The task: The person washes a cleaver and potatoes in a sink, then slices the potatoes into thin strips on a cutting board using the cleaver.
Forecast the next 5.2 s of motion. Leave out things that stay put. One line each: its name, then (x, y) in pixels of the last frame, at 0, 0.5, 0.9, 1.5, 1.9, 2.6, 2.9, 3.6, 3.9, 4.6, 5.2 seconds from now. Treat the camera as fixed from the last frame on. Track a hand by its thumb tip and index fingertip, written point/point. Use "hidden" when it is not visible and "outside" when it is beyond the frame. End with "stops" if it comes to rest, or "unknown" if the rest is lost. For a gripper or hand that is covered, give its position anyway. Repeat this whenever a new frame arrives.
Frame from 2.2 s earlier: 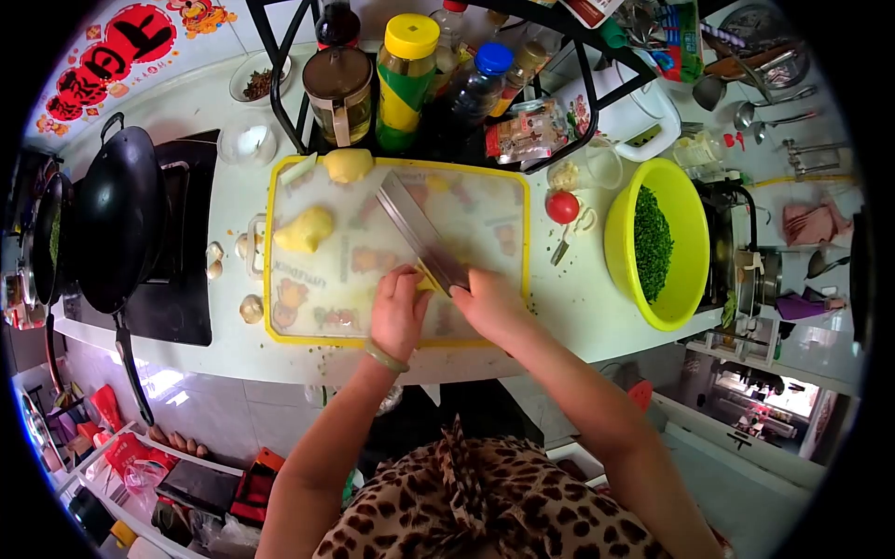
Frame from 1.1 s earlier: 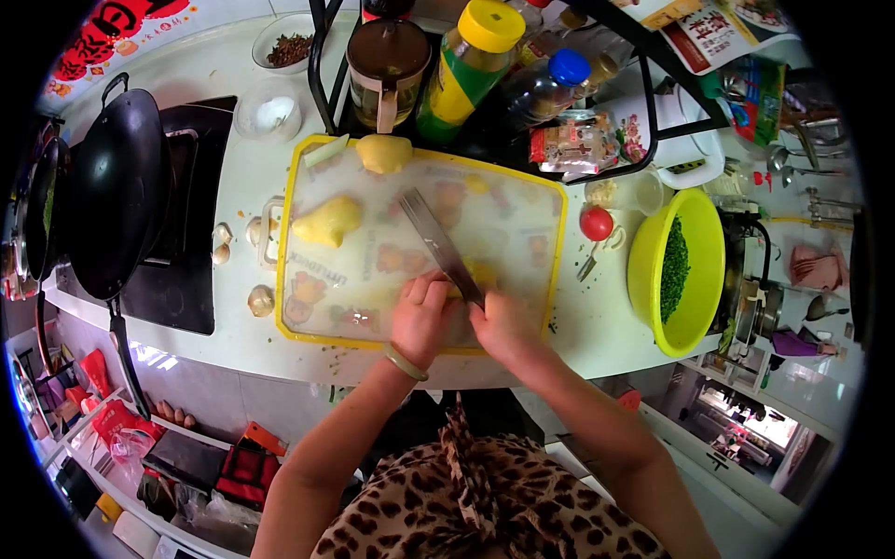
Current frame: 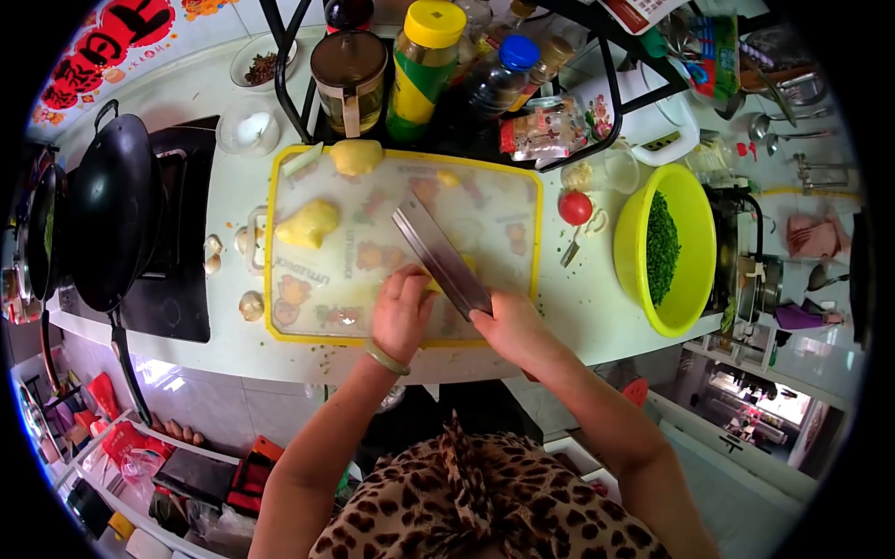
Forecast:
steel cleaver: (438, 253) (427, 243) (425, 226) (437, 253) (435, 253) (418, 227) (430, 240) (430, 251) (426, 247) (401, 232) (410, 234)
right hand: (459, 292)/(466, 286) (445, 282)/(454, 282) (446, 265)/(459, 272) (461, 292)/(467, 285) (457, 290)/(462, 286) (430, 261)/(444, 263) (455, 282)/(469, 283) (452, 287)/(458, 283) (448, 284)/(455, 281) (432, 269)/(436, 272) (431, 269)/(438, 265)

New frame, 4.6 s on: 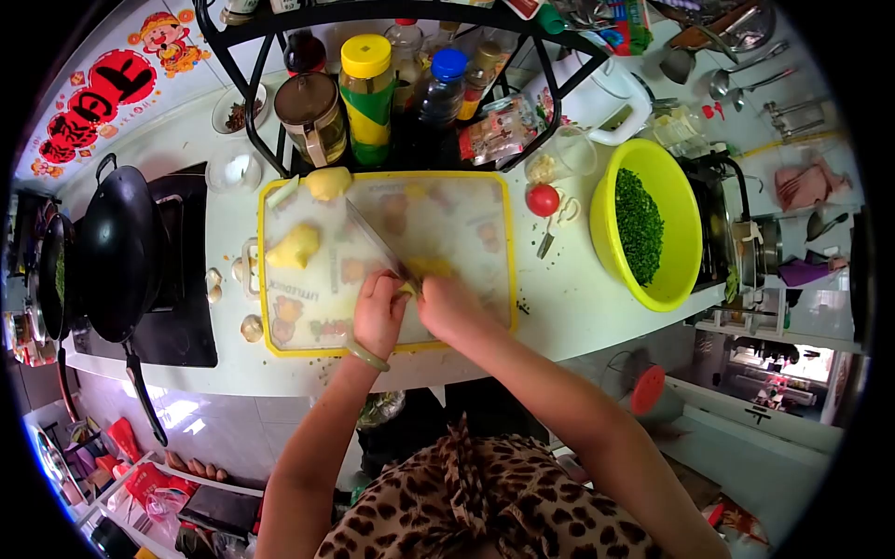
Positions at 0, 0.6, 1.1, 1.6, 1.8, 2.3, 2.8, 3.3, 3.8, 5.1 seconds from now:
steel cleaver: (378, 242) (387, 243) (387, 247) (377, 244) (406, 247) (414, 263) (408, 260) (385, 260) (387, 241) (387, 242)
right hand: (409, 271)/(416, 275) (410, 272)/(418, 268) (416, 278)/(424, 277) (410, 271)/(417, 269) (435, 279)/(443, 281) (445, 291)/(449, 290) (436, 288)/(443, 286) (424, 287)/(432, 292) (417, 270)/(427, 271) (412, 276)/(421, 276)

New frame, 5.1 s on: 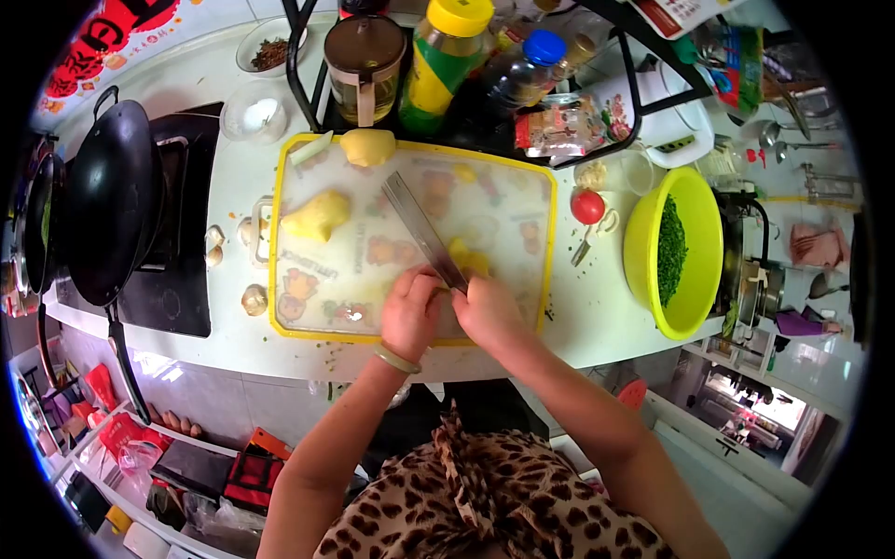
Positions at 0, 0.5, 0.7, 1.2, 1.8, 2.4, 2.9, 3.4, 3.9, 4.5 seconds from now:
steel cleaver: (421, 228) (434, 235) (443, 243) (439, 250) (417, 217) (438, 249) (434, 247) (423, 236) (433, 249) (428, 248)
right hand: (444, 270)/(451, 271) (457, 276)/(467, 273) (468, 285)/(474, 284) (466, 290)/(473, 288) (439, 267)/(447, 270) (462, 291)/(469, 290) (462, 286)/(469, 284) (453, 276)/(459, 272) (461, 288)/(471, 287) (455, 283)/(463, 275)

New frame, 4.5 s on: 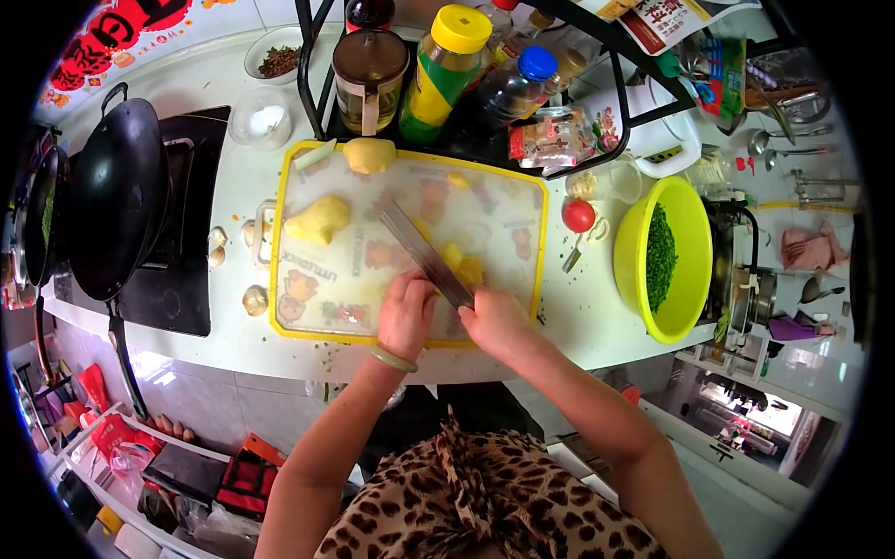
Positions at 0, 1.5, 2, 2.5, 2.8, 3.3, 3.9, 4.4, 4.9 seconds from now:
steel cleaver: (424, 253) (426, 248) (416, 245) (418, 237) (437, 243) (448, 314) (513, 262) (514, 270) (481, 263)
pile of yellow potato slices: (464, 266) (464, 266) (464, 266) (464, 266) (464, 266) (464, 266) (464, 266) (470, 288) (464, 280)
left hand: (417, 276)/(418, 266) (418, 273)/(418, 269) (418, 276)/(417, 273) (415, 271)/(416, 270) (418, 273)/(417, 273) (385, 270)/(385, 257) (394, 221)/(412, 209) (429, 264)/(446, 236) (448, 280)/(429, 229)
right hand: (450, 287)/(458, 280) (453, 285)/(458, 283) (445, 284)/(453, 282) (436, 273)/(442, 274) (458, 279)/(463, 278) (508, 317)/(505, 283) (537, 306)/(540, 287) (532, 310)/(536, 291) (495, 309)/(501, 296)

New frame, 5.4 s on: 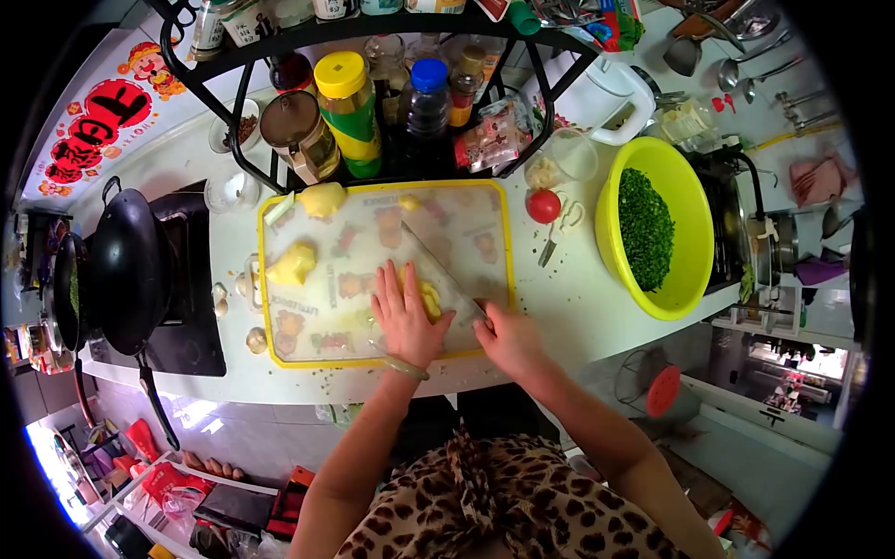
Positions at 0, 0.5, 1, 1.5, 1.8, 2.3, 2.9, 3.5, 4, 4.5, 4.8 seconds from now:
steel cleaver: (441, 267) (443, 274) (444, 267) (444, 266) (441, 268) (438, 269) (438, 270) (477, 248) (443, 269) (390, 297) (387, 306)
pile of yellow potato slices: (421, 295) (419, 294) (416, 295) (407, 294) (409, 302) (409, 300) (410, 299) (399, 293) stops
small yellow potato piece: (408, 203) (408, 203) (408, 203) (408, 203) (408, 203) (408, 203) (408, 203) (408, 205) (372, 316) (383, 324) (385, 322)
left hand: (433, 287)/(397, 241) (428, 286)/(411, 252) (418, 276)/(412, 259) (405, 280)/(390, 238) (410, 309)/(408, 254) (410, 300)/(405, 256) (409, 290)/(409, 259) (395, 199)/(403, 174) (352, 302)/(361, 287) (365, 323)/(362, 307) (371, 317)/(370, 309)
right hand: (465, 302)/(471, 293) (465, 309)/(469, 298) (466, 302)/(471, 292) (464, 303)/(472, 295) (460, 304)/(468, 295) (457, 304)/(464, 294) (457, 305)/(462, 296) (486, 294)/(491, 281) (463, 313)/(465, 297) (425, 332)/(436, 327) (420, 334)/(435, 334)

